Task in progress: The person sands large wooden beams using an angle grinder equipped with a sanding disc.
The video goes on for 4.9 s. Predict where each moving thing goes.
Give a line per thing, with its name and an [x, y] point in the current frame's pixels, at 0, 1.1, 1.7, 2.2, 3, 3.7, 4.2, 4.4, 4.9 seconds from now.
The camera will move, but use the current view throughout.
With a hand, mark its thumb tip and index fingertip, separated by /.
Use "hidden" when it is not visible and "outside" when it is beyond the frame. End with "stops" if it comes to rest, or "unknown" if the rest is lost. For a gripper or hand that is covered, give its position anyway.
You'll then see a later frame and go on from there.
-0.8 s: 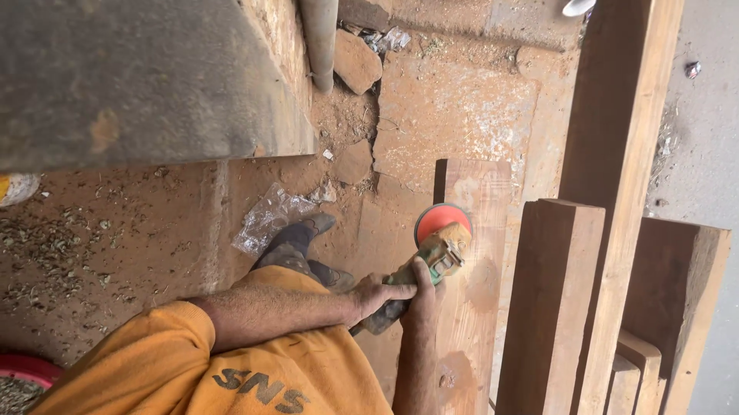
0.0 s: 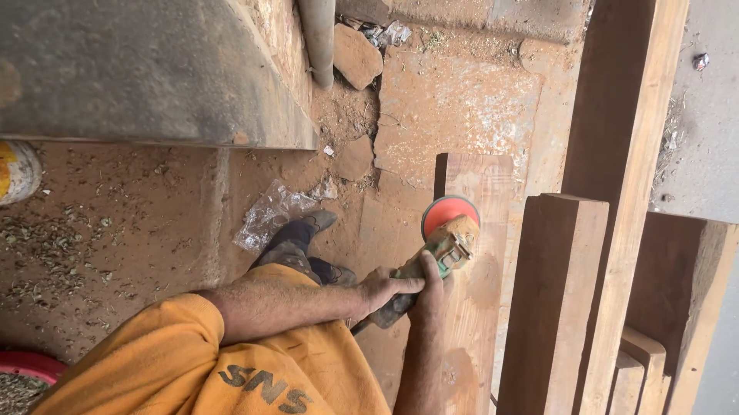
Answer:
angle grinder with red sanding disc: [434, 256] [456, 237] [448, 260] [435, 257] [426, 208] [419, 264] [437, 321] [437, 313] [433, 320]
left hand: [422, 279]/[420, 285] [449, 264]/[438, 278] [435, 280]/[429, 290] [421, 284]/[415, 293] [416, 235]/[406, 252] [403, 285]/[398, 294] [413, 337]/[404, 297] [434, 354]/[418, 315] [433, 355]/[425, 326]
right hand: [429, 250]/[430, 245] [454, 237]/[454, 232] [441, 254]/[440, 250] [425, 253]/[426, 248] [421, 208]/[421, 207] [412, 261]/[416, 254] [426, 320]/[429, 314] [414, 324]/[437, 320] [396, 370]/[442, 339]

